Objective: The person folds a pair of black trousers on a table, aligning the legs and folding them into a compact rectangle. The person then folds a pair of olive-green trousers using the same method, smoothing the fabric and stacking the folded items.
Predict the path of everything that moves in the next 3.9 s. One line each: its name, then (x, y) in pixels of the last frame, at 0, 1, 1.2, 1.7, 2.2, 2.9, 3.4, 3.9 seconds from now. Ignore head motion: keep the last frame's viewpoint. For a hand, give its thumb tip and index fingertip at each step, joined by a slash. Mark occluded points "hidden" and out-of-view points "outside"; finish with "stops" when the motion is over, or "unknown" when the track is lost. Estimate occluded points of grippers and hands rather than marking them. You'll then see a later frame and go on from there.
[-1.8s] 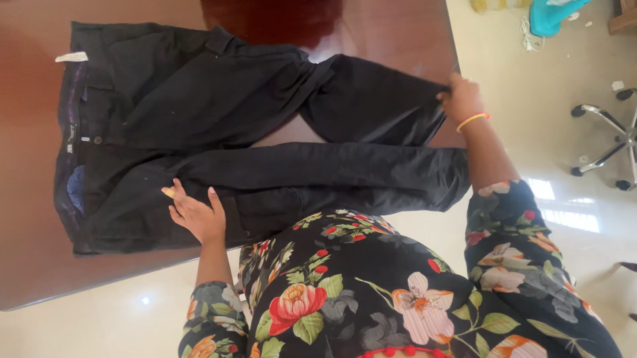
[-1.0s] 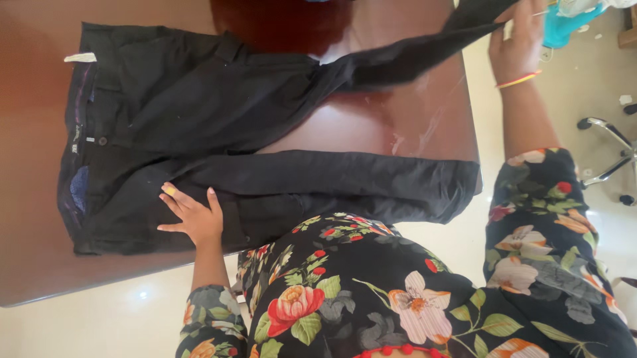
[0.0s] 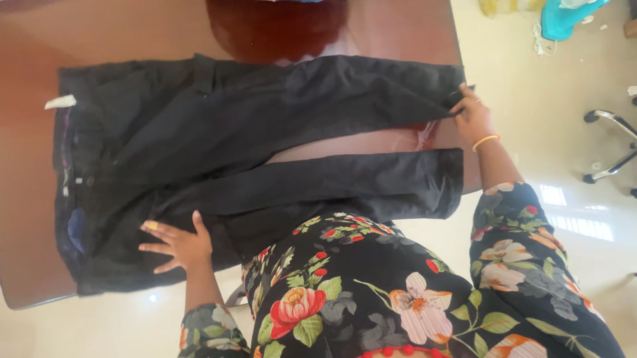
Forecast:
black cargo trousers: (244, 159) (259, 150) (262, 155) (257, 163) (251, 171) (231, 169) stops
left hand: (198, 211)/(147, 224) (101, 138)/(68, 126) (85, 138)/(48, 132) (93, 143)/(25, 139) (82, 145)/(3, 126) outside (11, 142)/(3, 151) (62, 163)/outside
right hand: (459, 116)/(455, 111) (468, 68)/(472, 59) (489, 61)/(495, 58) (473, 83)/(485, 79) (483, 80)/(494, 81) (474, 85)/(482, 90) (485, 50)/(491, 58) (468, 67)/(486, 55)

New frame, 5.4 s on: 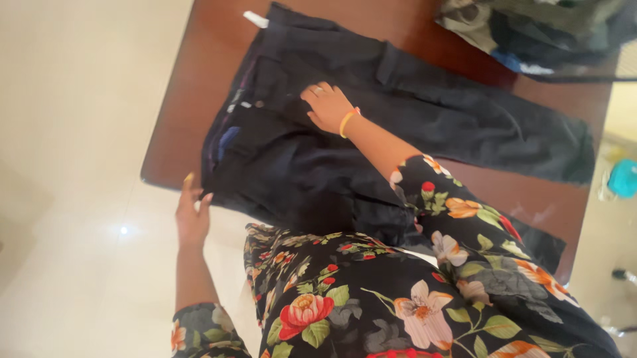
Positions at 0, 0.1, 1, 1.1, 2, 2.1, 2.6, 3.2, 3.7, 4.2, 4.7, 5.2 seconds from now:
black cargo trousers: (373, 149) (365, 152) (325, 153) (314, 150) (331, 150) (332, 149) (324, 138) (330, 127) (328, 129) (336, 130) (396, 148) (396, 148)
left hand: (210, 195)/(187, 173) (205, 197)/(178, 175) (150, 194)/(93, 197) (143, 194)/(89, 197) (181, 155)/(126, 147) (192, 139)/(133, 129) (301, 135)/(310, 100) (316, 123)/(310, 86) (315, 121)/(322, 93) (325, 130)/(343, 100) (319, 162)/(314, 130) (322, 194)/(312, 156)
right hand: (312, 113)/(303, 97) (295, 107)/(279, 93) (229, 62)/(218, 58) (217, 64)/(205, 59) (318, 210)/(314, 184) (324, 209)/(318, 190) (350, 201)/(356, 183) (396, 227)/(395, 199) (458, 249)/(470, 238) (501, 253)/(515, 238) (405, 186)/(416, 166) (327, 196)/(338, 169)

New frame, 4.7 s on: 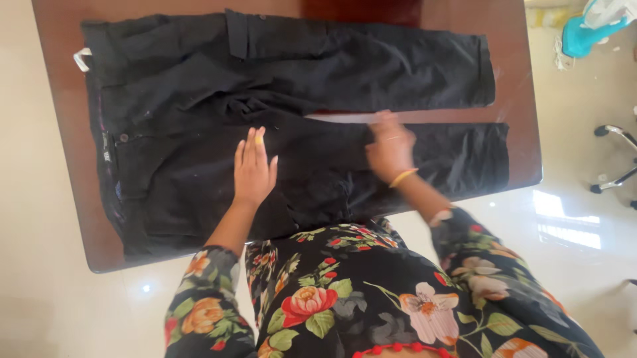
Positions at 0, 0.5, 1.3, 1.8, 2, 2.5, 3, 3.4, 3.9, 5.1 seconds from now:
black cargo trousers: (279, 121) (279, 121) (279, 121) (279, 121) (279, 121) (246, 167) (273, 180) (287, 198) (284, 140) (302, 144)
left hand: (278, 161)/(258, 133) (296, 189)/(270, 157) (247, 197)/(223, 177) (186, 210)/(143, 231) (146, 247)/(111, 281) (141, 246)/(112, 286) (103, 263)/(85, 293) (33, 243)/(17, 252) (30, 108)/(8, 107) (182, 181)/(135, 170)
right hand: (372, 150)/(375, 126) (300, 189)/(300, 159) (380, 175)/(388, 147) (451, 166)/(475, 150) (457, 182)/(487, 170) (436, 201)/(432, 213) (489, 169)/(479, 174) (548, 149)/(534, 168) (563, 112)/(563, 135) (400, 153)/(402, 139)

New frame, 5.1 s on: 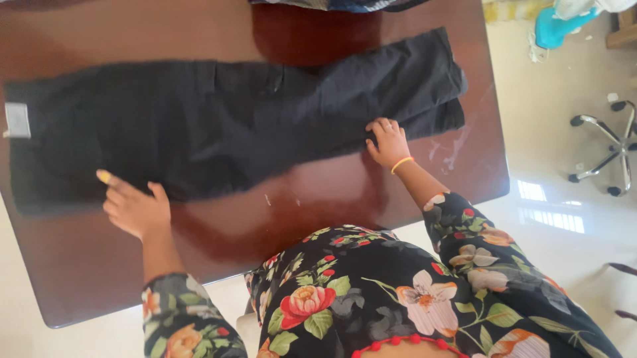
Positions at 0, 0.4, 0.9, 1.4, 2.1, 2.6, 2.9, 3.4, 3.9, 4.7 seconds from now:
black cargo trousers: (239, 127) (264, 169) (251, 184) (242, 197) (234, 198) (237, 193) (239, 182) (256, 168) (267, 172) (306, 152)
left hand: (152, 186)/(100, 178) (178, 232)/(137, 235) (217, 185)/(210, 170) (256, 137)/(248, 103) (256, 136)/(231, 103) (257, 128)/(226, 96) (294, 192)/(277, 147) (282, 217)/(272, 181) (282, 220)/(273, 186) (243, 193)/(228, 175)
right hand: (369, 142)/(369, 127) (385, 174)/(384, 162) (430, 142)/(440, 137) (438, 129)/(440, 133) (421, 122)/(424, 130) (435, 162)/(443, 157) (447, 146)/(452, 154) (461, 133)/(475, 129) (453, 97)/(463, 92) (354, 157)/(361, 128)

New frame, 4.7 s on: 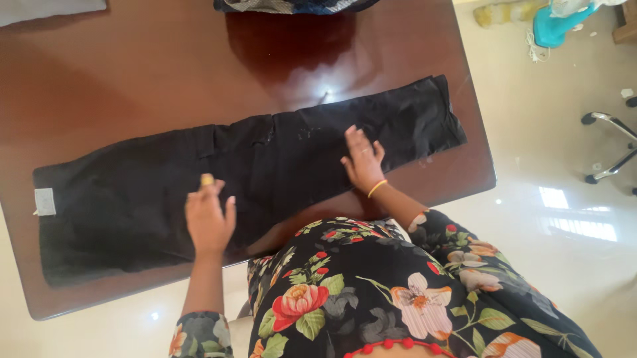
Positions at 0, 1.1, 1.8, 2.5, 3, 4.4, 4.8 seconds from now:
left hand: (232, 199)/(217, 182) (278, 191)/(248, 165) (255, 183)/(206, 169) (223, 199)/(170, 186) (275, 180)/(238, 165) (271, 183)/(235, 164) (271, 185)/(236, 165)
right hand: (346, 160)/(352, 132) (277, 192)/(271, 171) (303, 151)/(306, 119) (405, 112)/(423, 93) (299, 192)/(285, 169) (285, 143)/(284, 110) (365, 104)/(375, 76)

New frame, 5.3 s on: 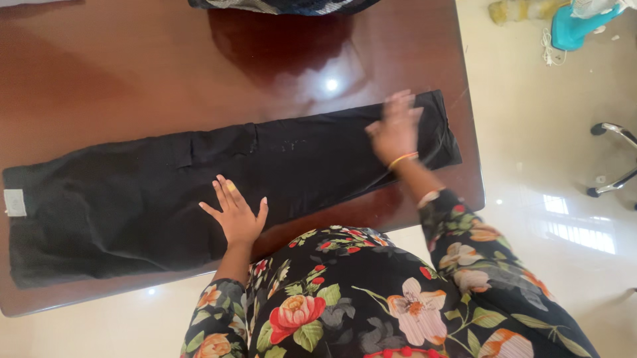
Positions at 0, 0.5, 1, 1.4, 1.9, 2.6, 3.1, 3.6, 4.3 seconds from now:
black cargo trousers: (235, 183) (235, 183) (235, 183) (230, 189) (235, 189) (274, 182) (257, 177) (266, 167) (282, 153)
left hand: (263, 200)/(227, 182) (262, 198)/(225, 180) (262, 199)/(225, 180) (263, 201)/(226, 181) (245, 198)/(209, 179) (217, 201)/(158, 204) (172, 207)/(105, 215) (189, 203)/(125, 210) (236, 211)/(185, 206)
right hand: (370, 129)/(394, 98) (314, 181)/(307, 155) (408, 137)/(430, 113) (420, 136)/(451, 132) (442, 134)/(445, 137) (443, 116)/(426, 94) (346, 115)/(335, 113) (223, 227)/(214, 222) (360, 168)/(361, 142)

